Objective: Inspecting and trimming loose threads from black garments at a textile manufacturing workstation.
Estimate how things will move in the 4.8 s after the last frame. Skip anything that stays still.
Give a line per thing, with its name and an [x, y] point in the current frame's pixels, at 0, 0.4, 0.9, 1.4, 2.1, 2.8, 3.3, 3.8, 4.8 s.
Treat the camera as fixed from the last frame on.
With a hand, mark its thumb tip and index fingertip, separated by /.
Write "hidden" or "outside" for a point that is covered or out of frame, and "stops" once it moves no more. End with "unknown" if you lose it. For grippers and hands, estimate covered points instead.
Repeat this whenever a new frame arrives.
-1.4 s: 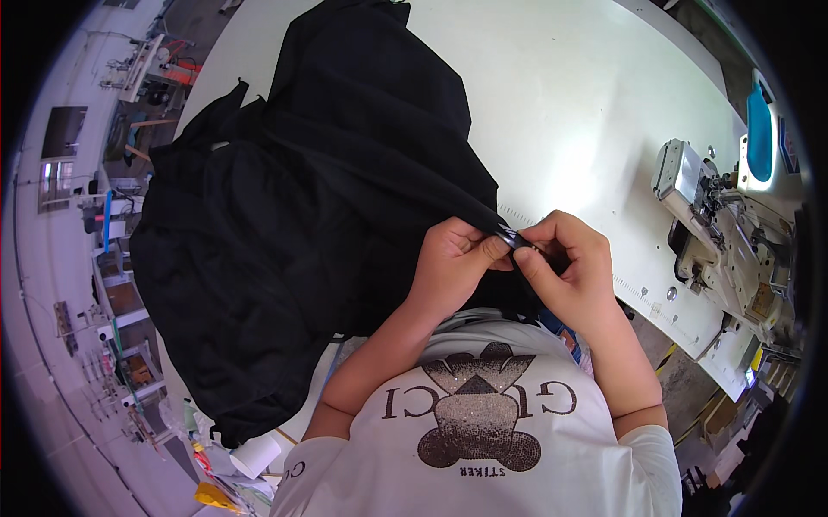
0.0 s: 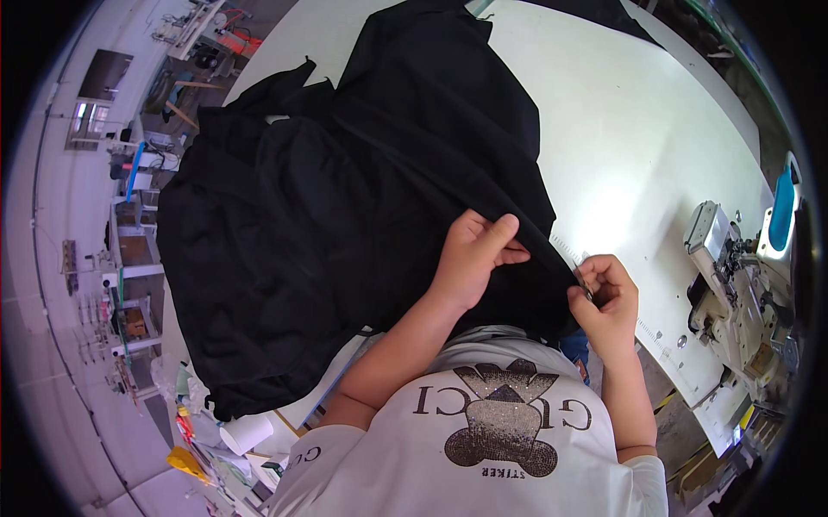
black thread snips: [585, 287] [634, 335] [656, 329] [549, 262] [510, 311] [530, 313] [597, 311] [585, 342] [597, 333]
black garment: [459, 168] [479, 176] [504, 181] [486, 167] [484, 174] [460, 172] [479, 199] stops
left hand: [511, 218]/[517, 218] [486, 195]/[490, 186] [514, 215]/[517, 196] [497, 202]/[503, 192] [454, 180]/[442, 134] [323, 41]/[325, 34] [369, 183]/[392, 165] [514, 304]/[525, 310] [494, 285]/[496, 272]
right hand: [572, 289]/[580, 272] [626, 341]/[634, 326] [644, 336]/[656, 324] [538, 274]/[557, 255] [513, 321]/[514, 301] [529, 317]/[537, 301] [588, 313]/[599, 300] [576, 344]/[583, 332] [588, 340]/[596, 323]

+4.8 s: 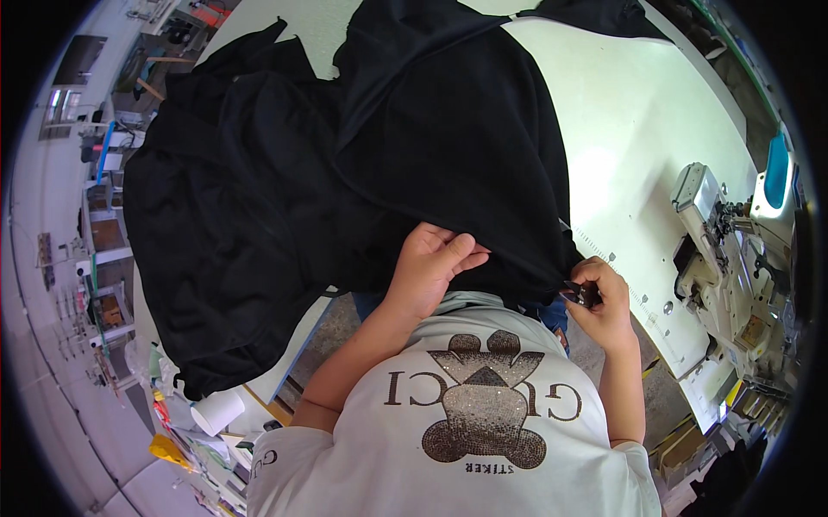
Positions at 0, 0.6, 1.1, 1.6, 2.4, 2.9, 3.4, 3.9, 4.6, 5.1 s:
black thread snips: [581, 293] [595, 280] [615, 237] [572, 217] [499, 234] stops
left hand: [468, 237]/[470, 224] [464, 233]/[465, 226] [445, 227]/[447, 215] [459, 233]/[467, 235] [478, 236]/[492, 236] [482, 236]/[494, 237] [470, 229]/[482, 234] [470, 226]/[483, 229] [475, 227]/[489, 231] [477, 228]/[488, 235]
right hand: [571, 302]/[580, 282] [570, 290]/[593, 268] [618, 226]/[611, 219] [578, 221]/[575, 211] [498, 242]/[509, 235] [501, 243]/[511, 239] [506, 238]/[516, 237] [498, 238]/[507, 228] [499, 239]/[512, 233] [503, 241]/[512, 233]

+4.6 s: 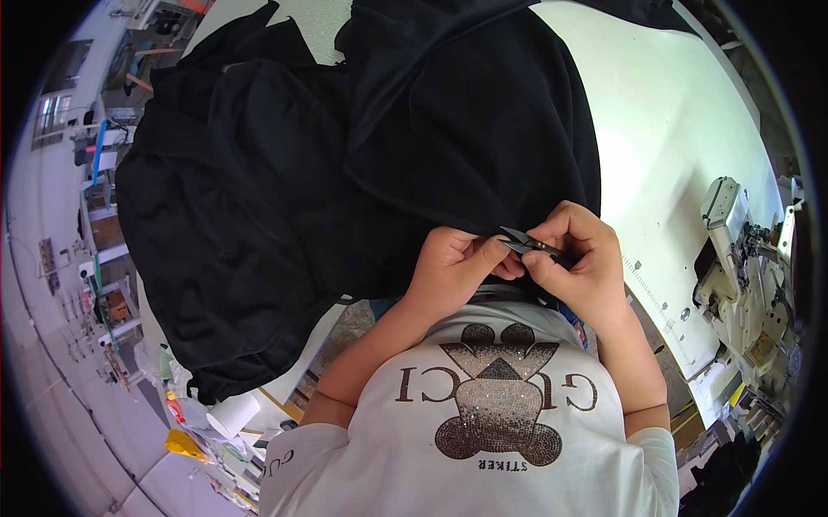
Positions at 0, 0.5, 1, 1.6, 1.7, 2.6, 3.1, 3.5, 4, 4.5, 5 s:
left hand: [505, 237]/[517, 240] [506, 240]/[517, 244] [505, 240]/[515, 246] [504, 238]/[515, 248] [503, 239]/[514, 248] [507, 245]/[516, 251] [513, 249]/[521, 251] [517, 253]/[525, 253] [510, 252]/[519, 251] [501, 242]/[511, 242] [503, 245]/[515, 248]

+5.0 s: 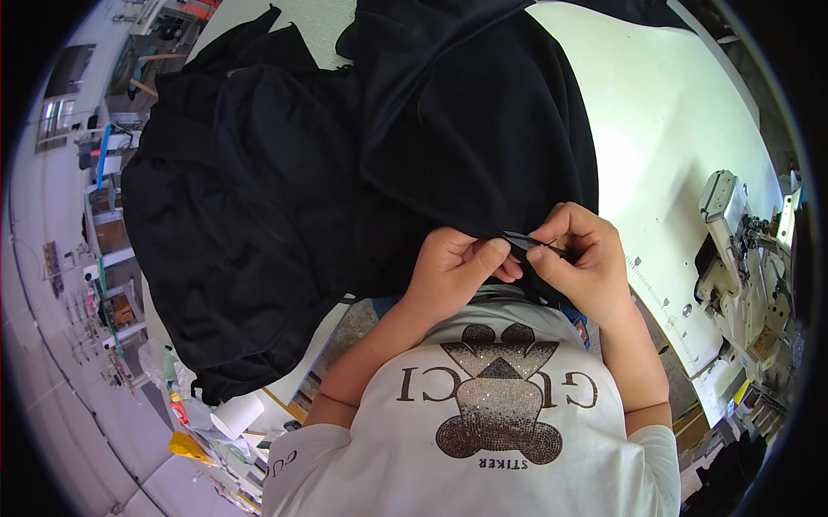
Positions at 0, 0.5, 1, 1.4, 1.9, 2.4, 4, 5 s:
black thread snips: [534, 243] [529, 246] [529, 247] [556, 216] [508, 101] [454, 19] hidden [493, 147]
black garment: [479, 133] [483, 134] [484, 134] [484, 135] [472, 127] [394, 151] hidden [258, 208]
black garment: [627, 10] [627, 10] [627, 10] [627, 10] [627, 10] [627, 10] [627, 10] [663, 18]
left hand: [503, 242]/[514, 245] [510, 250]/[521, 251] [511, 254]/[522, 257] [510, 257]/[518, 262] [427, 222]/[438, 216] [201, 271]/[220, 230] unknown
right hand: [534, 254]/[543, 245] [530, 254]/[539, 247] [529, 256]/[539, 249] [569, 222]/[566, 217] [546, 94]/[527, 73] [458, 29]/[446, 10] unknown

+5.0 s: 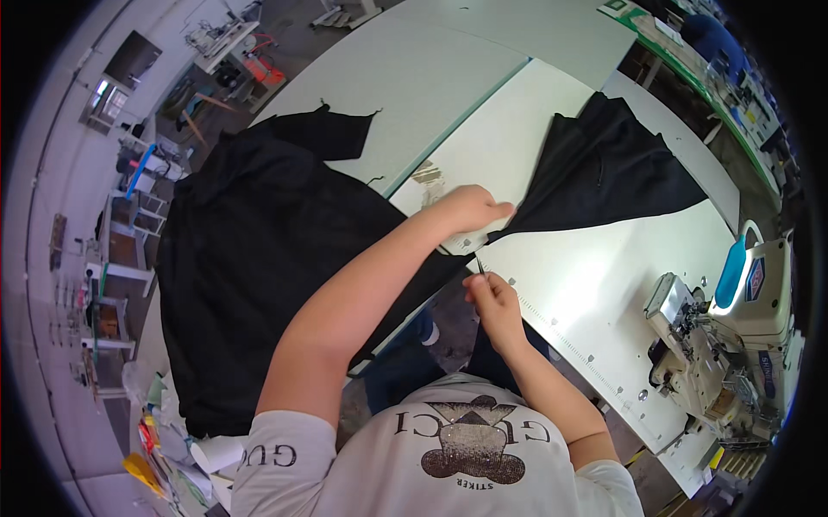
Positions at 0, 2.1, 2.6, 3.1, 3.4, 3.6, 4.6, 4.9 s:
black thread snips: [481, 270] hidden [335, 341] [361, 257] [362, 256] [367, 255] [353, 269] [391, 256]
black garment: [608, 168] [174, 59] [155, 362] [196, 348] [189, 347] [180, 353] [259, 299] [262, 282]

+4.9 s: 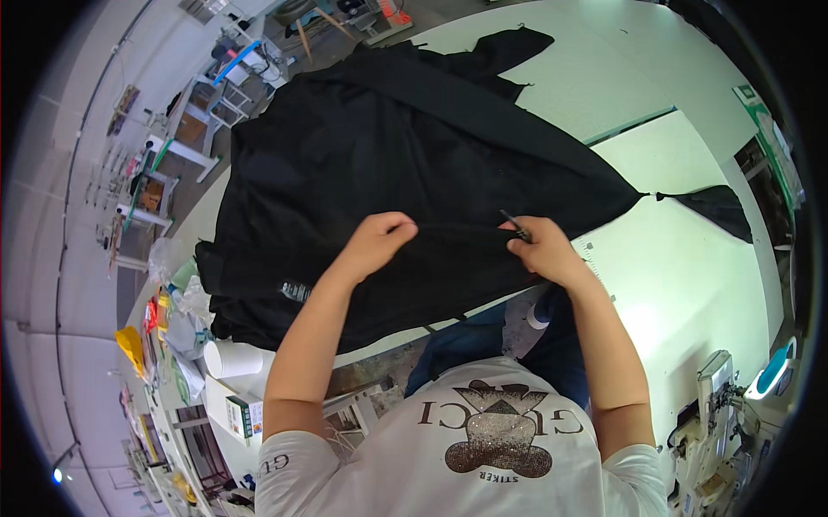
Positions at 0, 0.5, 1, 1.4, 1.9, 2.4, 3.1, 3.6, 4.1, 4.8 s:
black thread snips: [519, 229] [657, 187] [706, 214] [634, 271] [621, 276] [626, 258] [726, 297] [691, 264] hidden [561, 198]
black garment: [401, 200] [427, 187] [408, 196] [408, 196] [408, 196] [408, 196] [408, 196] [408, 196] [408, 196] hidden
black garment: [718, 207] [718, 207] [734, 209] [724, 236] [727, 233] [731, 236] hidden [473, 295] [52, 102] [305, 239]
left hand: [415, 229]/[414, 235] [389, 218]/[393, 225] [320, 308]/[323, 307] [598, 185]/[600, 222] [692, 240]/[682, 261] [691, 242]/[681, 262] [353, 192]/[355, 237] [125, 257]/[128, 242] [27, 247]/[24, 234] [160, 262]/[172, 253]
right hand: [514, 244]/[504, 234] [651, 194]/[646, 183] [690, 209]/[682, 195] [618, 269]/[614, 254] [630, 281]/[615, 286] [629, 262]/[620, 267] [714, 280]/[748, 267] [687, 247]/[689, 233] unknown

